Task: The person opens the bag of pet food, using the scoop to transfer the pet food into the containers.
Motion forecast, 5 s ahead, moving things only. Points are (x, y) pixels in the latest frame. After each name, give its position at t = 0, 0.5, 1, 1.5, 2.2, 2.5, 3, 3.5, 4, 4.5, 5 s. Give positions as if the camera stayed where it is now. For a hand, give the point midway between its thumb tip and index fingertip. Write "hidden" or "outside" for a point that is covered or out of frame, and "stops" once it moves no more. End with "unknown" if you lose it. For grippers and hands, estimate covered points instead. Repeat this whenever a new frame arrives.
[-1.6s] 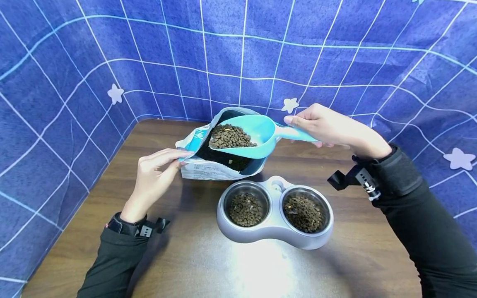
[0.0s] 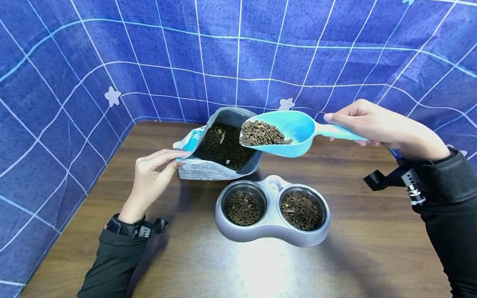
light blue plastic scoop: (294, 133) (319, 136) (348, 144) (352, 167) (346, 186) (342, 192) (336, 197) (335, 200) (337, 198) (339, 196) (342, 195)
right hand: (330, 129) (354, 132) (378, 141) (385, 163) (373, 181) (369, 187) (361, 190) (359, 191) (357, 187) (356, 186) (363, 186)

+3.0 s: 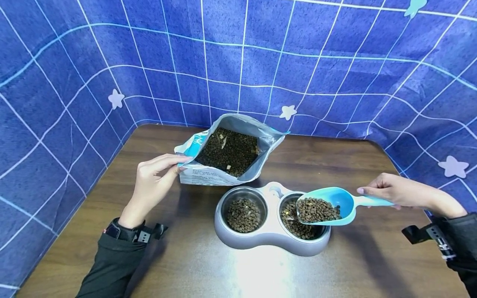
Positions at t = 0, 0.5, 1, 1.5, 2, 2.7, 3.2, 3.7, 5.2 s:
light blue plastic scoop: (337, 205) (336, 208) (338, 206) (340, 204) (344, 203) (337, 197) (304, 191) (281, 195) (273, 185)
right hand: (363, 199) (360, 199) (358, 196) (357, 194) (365, 194) (364, 191) (329, 180) (296, 182) (289, 169)

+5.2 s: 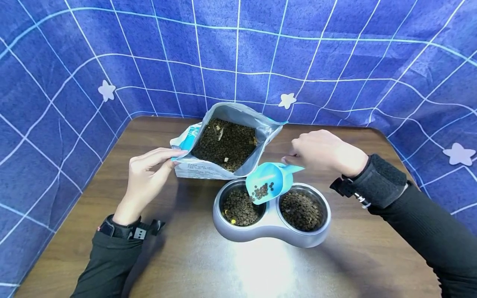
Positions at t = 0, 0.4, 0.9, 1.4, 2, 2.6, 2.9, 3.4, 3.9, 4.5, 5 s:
light blue plastic scoop: (271, 180) (270, 180) (270, 179) (295, 171) (320, 153) (324, 157) (327, 155) (332, 168) (333, 176) (335, 179) (334, 180)
right hand: (288, 163) (286, 161) (287, 163) (321, 161) (342, 162) (342, 164) (345, 167) (346, 180) (348, 190) (347, 195) (343, 201)

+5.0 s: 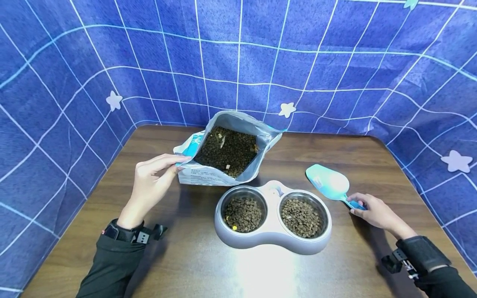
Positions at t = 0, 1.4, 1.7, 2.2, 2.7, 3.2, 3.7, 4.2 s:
left hand: (179, 162) (178, 162) (178, 160) (177, 161) (196, 158) (175, 156) (173, 156) (176, 159)
right hand: (344, 207) (327, 132) (277, 137) (263, 138) (265, 137) (267, 132) (253, 140) (242, 146)

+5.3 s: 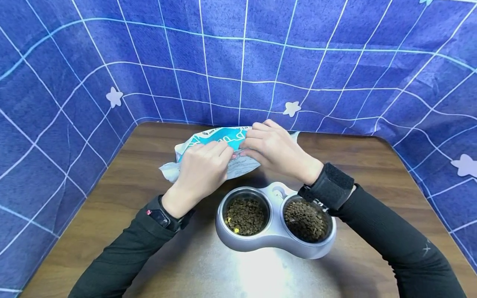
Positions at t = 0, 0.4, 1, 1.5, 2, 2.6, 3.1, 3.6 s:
white and turquoise pet food bag: (227, 153) (228, 153) (228, 153) (227, 154) (224, 155) (216, 129) (213, 123) hidden
left hand: (222, 154) (223, 155) (211, 155) (198, 158) (165, 155) (156, 103) (153, 89) unknown
right hand: (237, 152) (236, 152) (247, 148) (264, 142) (282, 130) (268, 85) (261, 74) unknown

